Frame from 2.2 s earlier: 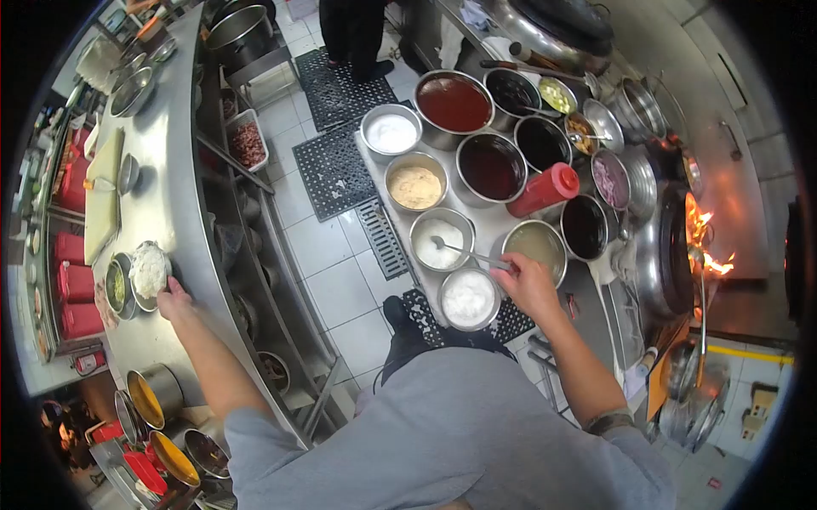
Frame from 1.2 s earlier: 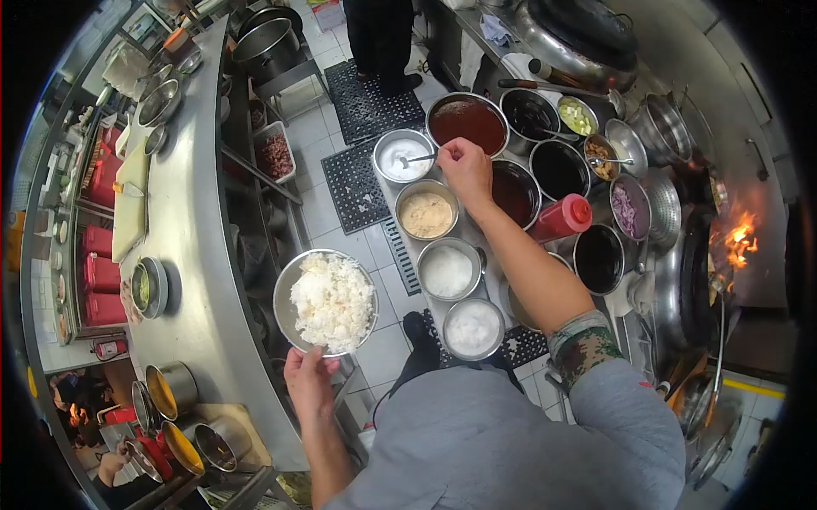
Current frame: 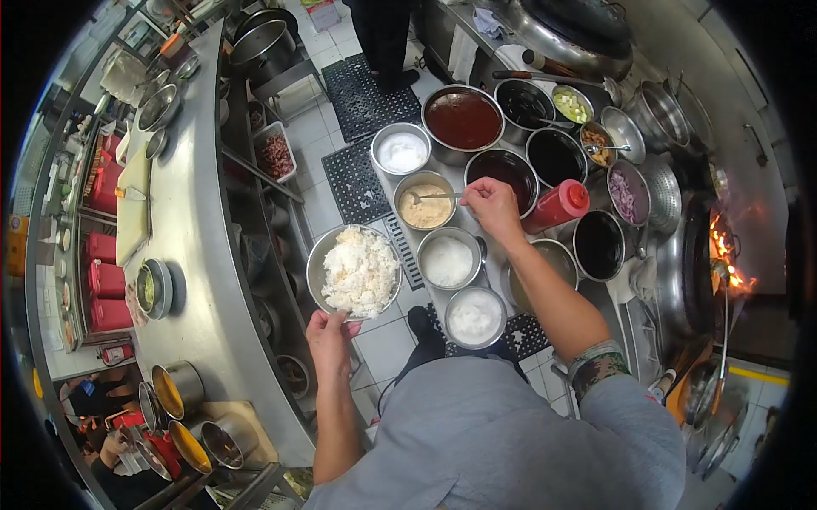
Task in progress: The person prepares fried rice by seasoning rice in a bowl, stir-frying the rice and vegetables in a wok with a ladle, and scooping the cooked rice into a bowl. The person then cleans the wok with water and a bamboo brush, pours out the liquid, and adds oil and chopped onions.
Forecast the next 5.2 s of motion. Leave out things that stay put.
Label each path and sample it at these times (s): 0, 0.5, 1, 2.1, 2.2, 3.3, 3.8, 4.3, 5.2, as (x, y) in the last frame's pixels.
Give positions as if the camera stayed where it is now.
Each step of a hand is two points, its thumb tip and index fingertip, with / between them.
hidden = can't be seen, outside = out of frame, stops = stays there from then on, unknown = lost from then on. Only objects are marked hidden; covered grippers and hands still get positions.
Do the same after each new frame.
steel rice bowl: (354, 272) (363, 259) (361, 282) (380, 308) (389, 306) (685, 211) (678, 203) stops
small metal seasoning spoon: (437, 196) (457, 205) (469, 264) (479, 258) (478, 250) hidden hidden hidden hidden
long metal ladle with wooden handle: (725, 323) (725, 323) (725, 323) (725, 323) (725, 323) (743, 342) (747, 332) (749, 349) (751, 346)
left hand: (340, 309)/(337, 316) (347, 295)/(343, 303) (345, 317)/(342, 322) (359, 338)/(356, 345) (366, 337)/(363, 343) (670, 219)/(667, 216) (667, 212)/(658, 211) (717, 334)/(717, 327) (709, 331)/(707, 325)
right hand: (468, 192)/(466, 195) (495, 209)/(493, 211) (496, 269)/(494, 271) (526, 263)/(523, 268) (521, 260)/(519, 265) (719, 379)/(723, 369) (722, 368)/(727, 358) (726, 386)/(730, 372) (726, 383)/(731, 371)

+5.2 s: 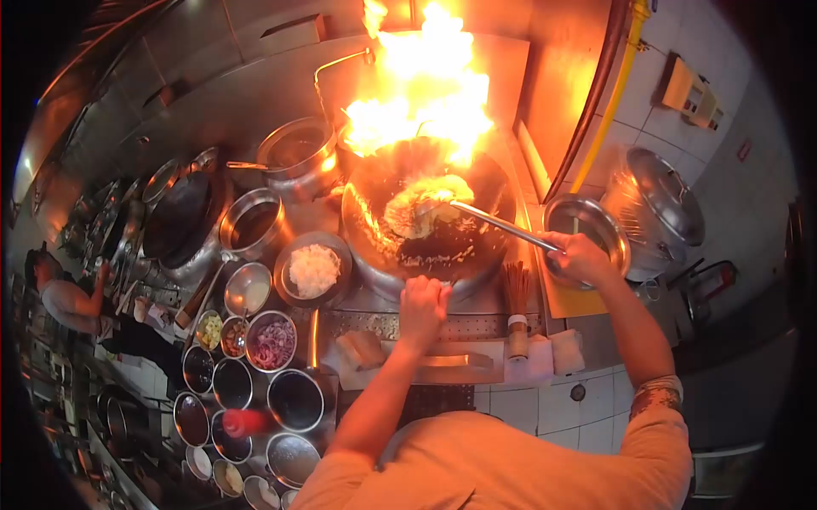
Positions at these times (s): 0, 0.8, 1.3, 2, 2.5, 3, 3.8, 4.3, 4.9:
steel rice bowl: (313, 269) (313, 269) (317, 266) (319, 243) (396, 179) (445, 177) outside outside outside
long metal ladle with wooden handle: (498, 223) (447, 200) (464, 223) (492, 219) (539, 205) (541, 217) hidden hidden hidden
left hand: (450, 292)/(441, 294) (345, 280)/(333, 279) (334, 287)/(332, 290) (308, 279)/(308, 278) (376, 194)/(374, 197) (410, 198)/(408, 193) outside outside outside
right hand: (554, 258)/(544, 240) (482, 252)/(484, 237) (519, 269)/(516, 250) (535, 277)/(528, 249) (588, 284)/(579, 252) (587, 296)/(580, 266) (471, 296)/(459, 292) (398, 303)/(395, 280) (428, 242)/(431, 221)

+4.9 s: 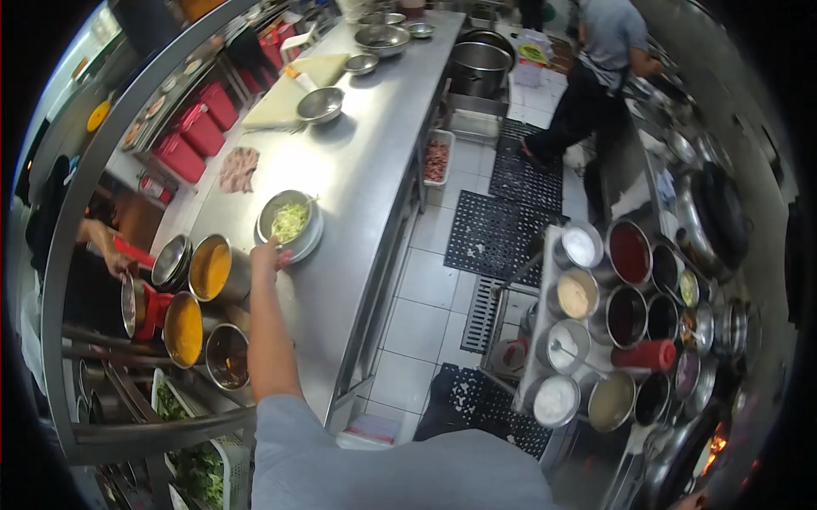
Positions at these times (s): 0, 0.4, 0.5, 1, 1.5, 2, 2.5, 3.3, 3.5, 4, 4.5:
black wok with loop handles: (696, 459) (696, 459) (696, 459) (696, 459) (696, 459) (696, 459) (696, 459) (681, 469) (691, 469) (694, 460) (694, 461)
small steel vegetable bowl: (286, 218) (383, 179) (581, 238) hidden hidden (440, 282) hidden hidden hidden hidden hidden
left hand: (274, 237)/(277, 244) (371, 216)/(374, 210) (564, 289)/(561, 277) (728, 454)/(727, 452) (733, 437)/(732, 435) (449, 325)/(442, 319) (580, 382)/(572, 354) outside/(669, 509) outside/(686, 508) (684, 494)/(688, 489) (681, 499)/(686, 492)

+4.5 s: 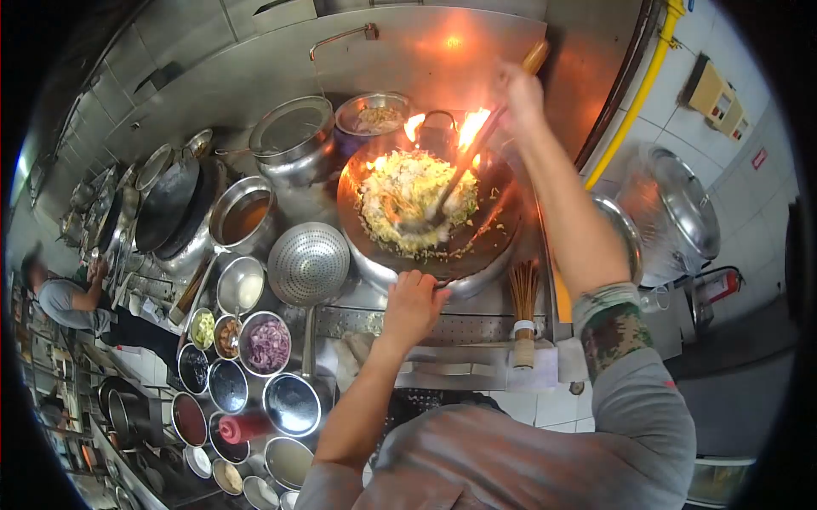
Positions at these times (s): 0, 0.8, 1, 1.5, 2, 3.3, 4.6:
long metal ladle with wooden handle: (475, 149) (493, 144) (515, 130) (479, 136) (514, 152) (494, 158) (466, 131)
black wok with loop handles: (429, 204) (432, 231) (429, 204) (431, 204) (434, 235) (433, 209) (430, 203)
left hand: (447, 294)/(434, 288) (441, 333)/(431, 331) (443, 290)/(432, 287) (449, 293)/(437, 286) (449, 339)/(438, 335) (455, 301)/(442, 301) (283, 375)/(250, 368)
right hand: (500, 62)/(514, 81) (504, 45)/(523, 72) (548, 24)/(569, 57) (499, 56)/(506, 68) (533, 49)/(547, 69) (507, 62)/(520, 81) (472, 47)/(494, 68)

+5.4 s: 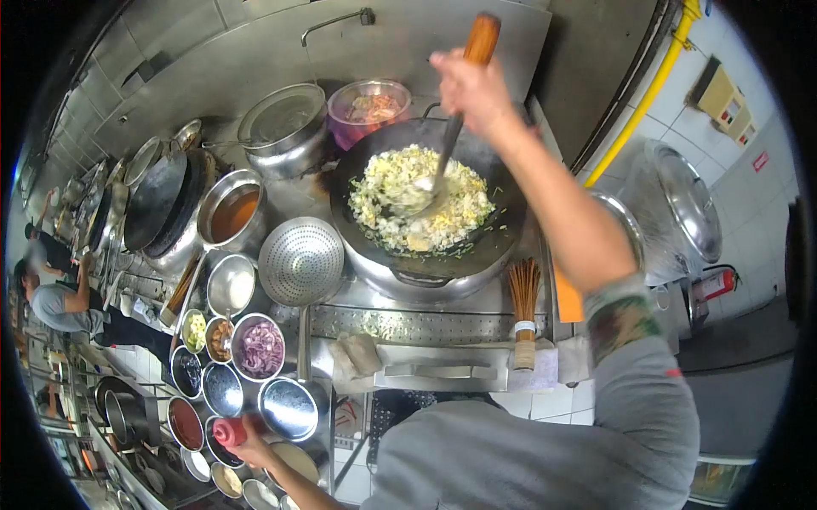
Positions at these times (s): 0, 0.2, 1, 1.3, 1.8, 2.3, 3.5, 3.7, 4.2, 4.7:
long metal ladle with wooden handle: (452, 135) (491, 125) (526, 187) (592, 221) (589, 218) (590, 229) (488, 144) (491, 143) (524, 162) (523, 140)
black wok with loop handles: (428, 198) (428, 198) (428, 198) (428, 198) (428, 198) (428, 198) (428, 198) (429, 200) (435, 236) (425, 205)
red squeeze bottle: (235, 432) (227, 430) (351, 264) (330, 238) (331, 236) (327, 185) (241, 432) stops
left hand: (244, 417)/(220, 432) (234, 417)/(209, 429) (388, 270)/(366, 232) (370, 242)/(349, 213) (374, 248)/(356, 216) (365, 188)/(350, 167) (284, 372)/(238, 376) (444, 307)/(429, 286) (450, 351)/(437, 347) (433, 305)/(421, 301)
right hand: (445, 51)/(469, 72) (507, 37)/(523, 56) (555, 116)/(575, 152) (647, 177)/(647, 214) (652, 181)/(650, 217) (656, 204)/(652, 233) (511, 72)/(527, 96) (524, 52)/(538, 71) (559, 48)/(575, 73) (560, 23)/(581, 64)

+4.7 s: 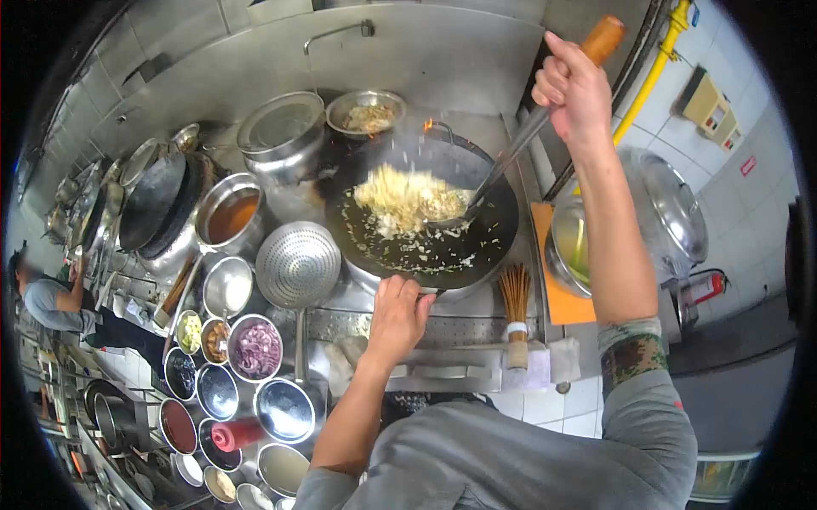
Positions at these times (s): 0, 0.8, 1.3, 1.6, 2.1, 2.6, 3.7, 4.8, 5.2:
long metal ladle with wooden handle: (517, 145) (488, 161) (485, 154) (512, 139) (471, 154) (506, 157) (454, 131) (502, 159) (506, 173)
black wok with loop handles: (421, 210) (427, 212) (429, 223) (425, 206) (425, 214) (428, 237) (426, 208) (426, 208) (433, 224)
left hand: (432, 303)/(420, 299) (450, 312)/(438, 308) (437, 329)/(426, 326) (438, 296)/(427, 292) (446, 305)/(433, 296) (450, 337)/(438, 331) (312, 265)/(306, 258) (429, 259)/(420, 241) (456, 310)/(446, 307)
right hand: (552, 42)/(570, 78) (506, 59)/(512, 72) (496, 55)/(513, 79) (544, 56)/(559, 86) (502, 56)/(522, 79) (524, 55)/(537, 76) (486, 50)/(500, 72) (545, 90)/(554, 112) (531, 72)/(543, 90)

